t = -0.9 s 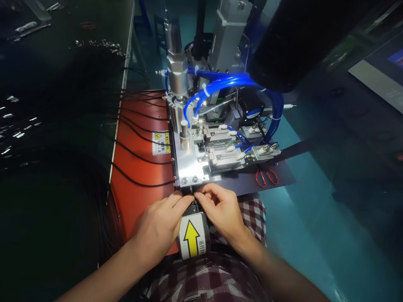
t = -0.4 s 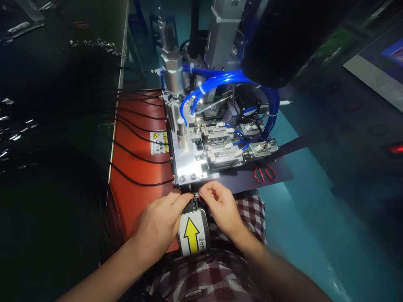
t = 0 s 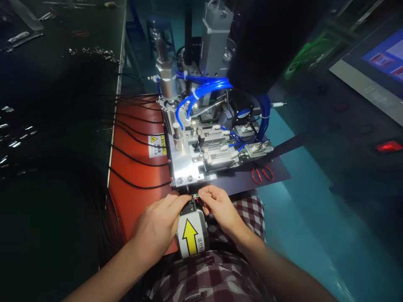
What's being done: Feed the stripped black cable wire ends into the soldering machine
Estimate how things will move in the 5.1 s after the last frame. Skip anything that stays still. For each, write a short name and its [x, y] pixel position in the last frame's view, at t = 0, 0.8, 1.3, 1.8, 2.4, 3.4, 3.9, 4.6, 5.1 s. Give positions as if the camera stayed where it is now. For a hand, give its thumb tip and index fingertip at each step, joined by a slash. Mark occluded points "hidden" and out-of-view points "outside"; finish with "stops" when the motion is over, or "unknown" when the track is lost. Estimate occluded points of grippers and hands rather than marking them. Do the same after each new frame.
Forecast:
black cable with stripped end: [190, 198] [190, 199] [190, 199] [180, 198] [185, 197] [179, 200] [162, 209] [161, 205] [152, 203]
left hand: [181, 207]/[191, 199] [183, 207]/[191, 199] [183, 207]/[191, 200] [182, 207]/[191, 197] [181, 211]/[192, 198] [176, 222]/[188, 202] [165, 233]/[164, 208] [160, 228]/[163, 205] [160, 223]/[162, 201]
right hand: [199, 190]/[201, 198] [205, 198]/[204, 206] [202, 196]/[204, 201] [202, 190]/[203, 199] [199, 190]/[202, 200] [198, 190]/[199, 199] [197, 192]/[199, 200] [204, 189]/[202, 199] [216, 196]/[215, 206]

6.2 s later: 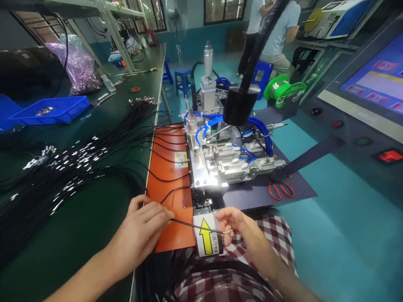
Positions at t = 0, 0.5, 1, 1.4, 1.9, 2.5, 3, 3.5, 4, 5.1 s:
black cable with stripped end: [181, 222] [185, 221] [206, 219] [206, 212] [204, 214] [204, 213] [205, 221] [206, 218] [202, 213] [201, 211]
left hand: [165, 218]/[176, 218] [191, 233]/[188, 216] [214, 224]/[216, 223] [214, 212]/[217, 223] [214, 215]/[220, 222] [212, 216]/[214, 223] [219, 225]/[218, 236] [219, 219]/[217, 228] [215, 215]/[215, 223] [215, 210]/[214, 214]
right hand: [237, 211]/[220, 220] [215, 230]/[214, 226] [221, 220]/[221, 223] [225, 202]/[222, 208] [219, 207]/[220, 213] [226, 207]/[223, 210] [217, 217]/[219, 223] [223, 205]/[220, 210] [224, 219]/[214, 212] [213, 214]/[215, 223]

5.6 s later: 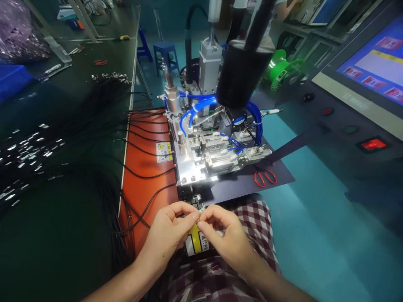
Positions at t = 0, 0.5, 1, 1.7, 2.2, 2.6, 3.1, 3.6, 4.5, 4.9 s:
black cable with stripped end: [186, 216] [186, 215] [186, 216] [187, 217] [190, 219] [194, 224] [196, 229] [187, 213] [185, 211] [188, 200]
left hand: [201, 211]/[198, 219] [201, 212]/[198, 220] [202, 214]/[199, 221] [204, 217]/[202, 222] [207, 219]/[203, 225] [209, 224]/[204, 229] [210, 232]/[205, 236] [201, 212]/[197, 219] [196, 210]/[199, 214] [187, 201]/[195, 200]
right hand: [200, 220]/[201, 225] [203, 209]/[206, 216] [208, 211]/[208, 218] [207, 217]/[210, 224] [207, 218]/[208, 224] [215, 225]/[212, 231] [213, 225]/[210, 231] [200, 221]/[202, 228] [198, 207]/[203, 214] [200, 194]/[204, 201]

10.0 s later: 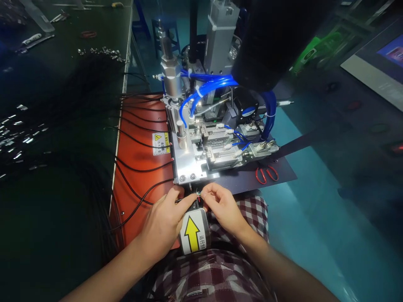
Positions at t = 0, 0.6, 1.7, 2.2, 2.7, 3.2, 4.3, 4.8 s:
black cable with stripped end: [187, 194] [187, 194] [186, 193] [187, 194] [185, 194] [185, 193] [185, 195] [166, 200]
left hand: [186, 205]/[197, 195] [185, 205]/[196, 195] [184, 205]/[195, 197] [183, 204]/[193, 196] [184, 206]/[193, 197] [185, 206]/[194, 197] [183, 209]/[194, 199] [156, 227]/[167, 205]
right hand: [201, 192]/[204, 198] [203, 192]/[204, 199] [200, 189]/[202, 196] [199, 199]/[201, 207] [202, 191]/[204, 199] [199, 187]/[202, 196] [199, 190]/[202, 200] [199, 191]/[202, 201]

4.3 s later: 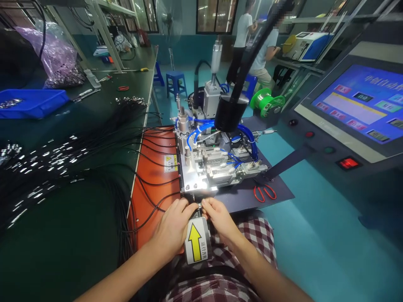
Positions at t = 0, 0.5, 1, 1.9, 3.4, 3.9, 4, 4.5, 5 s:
black cable with stripped end: [191, 205] [175, 209] [168, 201] [163, 187] stops
black cable with stripped end: hidden hidden hidden [123, 244] hidden hidden hidden [200, 231] [195, 233]
left hand: [189, 214]/[198, 207] [166, 230]/[176, 212] [169, 223]/[175, 204] [118, 241]/[127, 255] unknown
right hand: [202, 198]/[205, 209] [202, 199]/[205, 209] [212, 202]/[211, 210] [223, 203]/[226, 213] unknown

